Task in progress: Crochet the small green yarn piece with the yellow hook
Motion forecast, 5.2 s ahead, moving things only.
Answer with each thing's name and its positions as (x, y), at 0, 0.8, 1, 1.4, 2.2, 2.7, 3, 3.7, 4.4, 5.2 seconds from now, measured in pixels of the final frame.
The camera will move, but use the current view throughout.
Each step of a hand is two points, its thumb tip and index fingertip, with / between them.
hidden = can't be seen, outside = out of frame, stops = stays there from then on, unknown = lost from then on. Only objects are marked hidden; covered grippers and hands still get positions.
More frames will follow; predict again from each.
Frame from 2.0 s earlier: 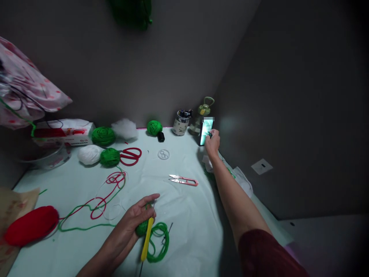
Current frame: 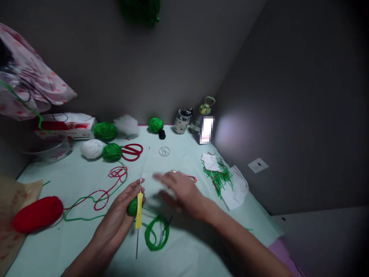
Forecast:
yellow crochet hook: (139, 210) (162, 196) (193, 177) (160, 196) (167, 192) (168, 193) (161, 200) (167, 187) (165, 193) (176, 179)
small green crocheted ball: (133, 207) (137, 214) (137, 217) (136, 209) (137, 208) (142, 211) (145, 219) (144, 219) (144, 216) (149, 201)
left hand: (144, 186)/(142, 180) (151, 193)/(149, 187) (151, 195)/(150, 189) (154, 199)/(153, 195) (153, 199)/(152, 195) (155, 206)/(153, 213) (156, 214)/(154, 219) (155, 198)/(156, 210) (162, 211)/(157, 221) (148, 191)/(152, 206)
right hand: (162, 190)/(152, 177) (164, 194)/(154, 192) (185, 175)/(177, 170) (153, 198)/(151, 207) (154, 196)/(162, 203) (157, 193)/(161, 201) (149, 204)/(157, 213) (159, 186)/(162, 200) (156, 194)/(164, 202) (169, 176)/(174, 187)

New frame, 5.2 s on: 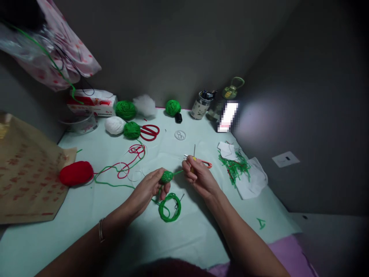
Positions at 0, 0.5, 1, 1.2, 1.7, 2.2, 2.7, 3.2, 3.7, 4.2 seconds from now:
yellow crochet hook: (194, 160) (195, 158) (196, 160) (214, 144) (181, 174) (181, 177) (189, 165) (190, 163) (192, 164) (181, 173)
small green crocheted ball: (167, 177) (168, 177) (168, 179) (199, 158) (211, 129) stops
coil of green yarn: (170, 208) (170, 208) (170, 208) (170, 208) (170, 208) (170, 208) (170, 208) (170, 208) (163, 202) (158, 191)
green working yarn piece: (157, 202) (157, 202) (154, 202) (151, 183) (156, 192) (164, 179) (171, 172) (171, 175) (172, 175) (168, 177)
left hand: (166, 168)/(169, 182) (174, 183)/(169, 169) (171, 173)/(170, 181) (154, 157)/(165, 170) (156, 158)/(162, 183) (164, 167)/(168, 166) (168, 170)/(170, 166) (173, 184)/(173, 183) (164, 177)/(164, 180) (161, 167)/(160, 162)
right hand: (188, 156)/(191, 168) (188, 155)/(191, 167) (188, 157)/(193, 168) (204, 143)/(206, 152) (168, 175)/(168, 182) (170, 180)/(171, 186) (180, 164)/(178, 170) (180, 164)/(180, 166) (179, 164)/(182, 165) (169, 177)/(170, 179)

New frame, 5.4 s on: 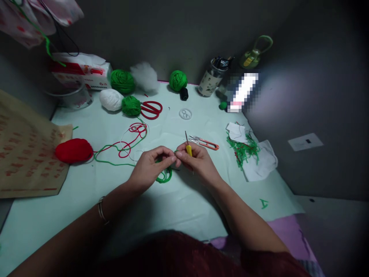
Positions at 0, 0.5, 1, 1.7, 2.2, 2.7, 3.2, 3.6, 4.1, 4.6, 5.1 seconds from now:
yellow crochet hook: (189, 151) (189, 149) (190, 150) (200, 141) (208, 154) (197, 177) (213, 150) (204, 141) (204, 143) (216, 151) (231, 161)
green working yarn piece: (175, 156) (175, 152) (174, 152) (173, 151) (171, 149) (172, 149) (177, 155) (178, 155) (178, 154) (188, 164) (185, 157)
left hand: (177, 157)/(176, 161) (179, 156)/(173, 156) (177, 157)/(174, 156) (179, 155)/(176, 158) (172, 147)/(168, 151) (173, 148)/(168, 148) (177, 154)/(168, 149) (177, 153)/(171, 149) (183, 162)/(173, 154) (145, 116)/(162, 139) (176, 150)/(190, 147)
right hand: (175, 151)/(178, 154) (176, 150)/(179, 152) (174, 152)/(177, 153) (191, 137)/(184, 149) (189, 154)/(188, 153) (184, 163)/(173, 156) (197, 150)/(188, 151) (193, 144)/(189, 144) (192, 145)/(186, 146) (200, 153)/(194, 155) (208, 160)/(204, 159)

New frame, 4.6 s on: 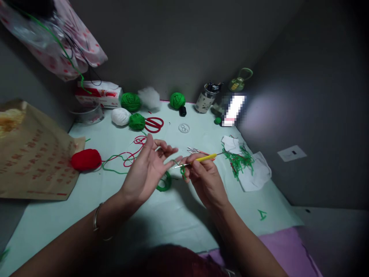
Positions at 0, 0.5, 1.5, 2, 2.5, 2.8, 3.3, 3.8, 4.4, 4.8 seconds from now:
yellow crochet hook: (205, 158) (217, 166) (213, 170) (209, 169) (219, 160) (216, 162) (210, 194) (201, 194) (218, 160) (224, 173)
left hand: (150, 131)/(163, 148) (174, 157)/(186, 155) (184, 168)/(181, 148) (188, 171)/(186, 152) (181, 166)/(184, 154) (185, 170)/(185, 156) (184, 167)/(186, 155) (186, 169)/(189, 157) (182, 167)/(186, 158) (183, 167)/(186, 158)
right hand: (193, 160)/(188, 161) (200, 165)/(196, 164) (194, 169)/(188, 166) (192, 166)/(188, 163) (207, 158)/(202, 160) (199, 162)/(193, 162) (192, 177)/(184, 170) (188, 176)/(182, 169) (205, 163)/(197, 164) (202, 170)/(194, 166)

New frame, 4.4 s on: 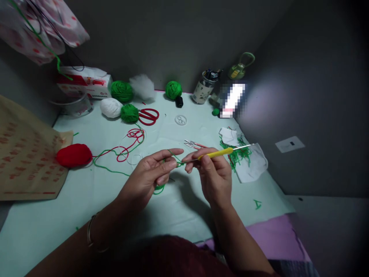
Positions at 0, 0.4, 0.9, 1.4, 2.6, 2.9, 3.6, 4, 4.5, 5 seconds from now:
yellow crochet hook: (217, 153) (224, 168) (214, 156) (216, 157) (218, 159) (218, 160) (220, 159) (218, 167) (192, 193) (208, 160)
right hand: (203, 156)/(194, 157) (199, 164)/(191, 160) (197, 156)/(190, 155) (199, 156)/(193, 156) (200, 158)/(194, 159) (199, 158)/(194, 159) (202, 157)/(196, 157) (195, 163)/(189, 162) (179, 172)/(172, 164) (190, 158)/(183, 156)

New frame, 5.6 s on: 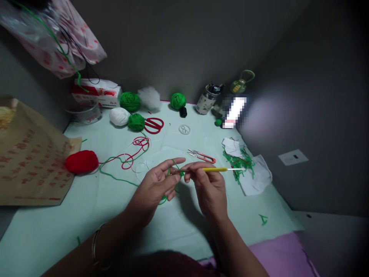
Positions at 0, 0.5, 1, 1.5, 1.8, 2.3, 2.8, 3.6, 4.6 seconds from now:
yellow crochet hook: (212, 170) (189, 211) (211, 183) (211, 174) (218, 185) (212, 178) (216, 172) (215, 172) (217, 170)
right hand: (197, 169)/(190, 168) (182, 191)/(174, 183) (189, 178)/(182, 173) (195, 171)/(190, 168) (196, 181)/(187, 175) (193, 174)/(186, 171) (199, 170)/(192, 170) (198, 170)/(190, 168) (202, 171)/(192, 170)

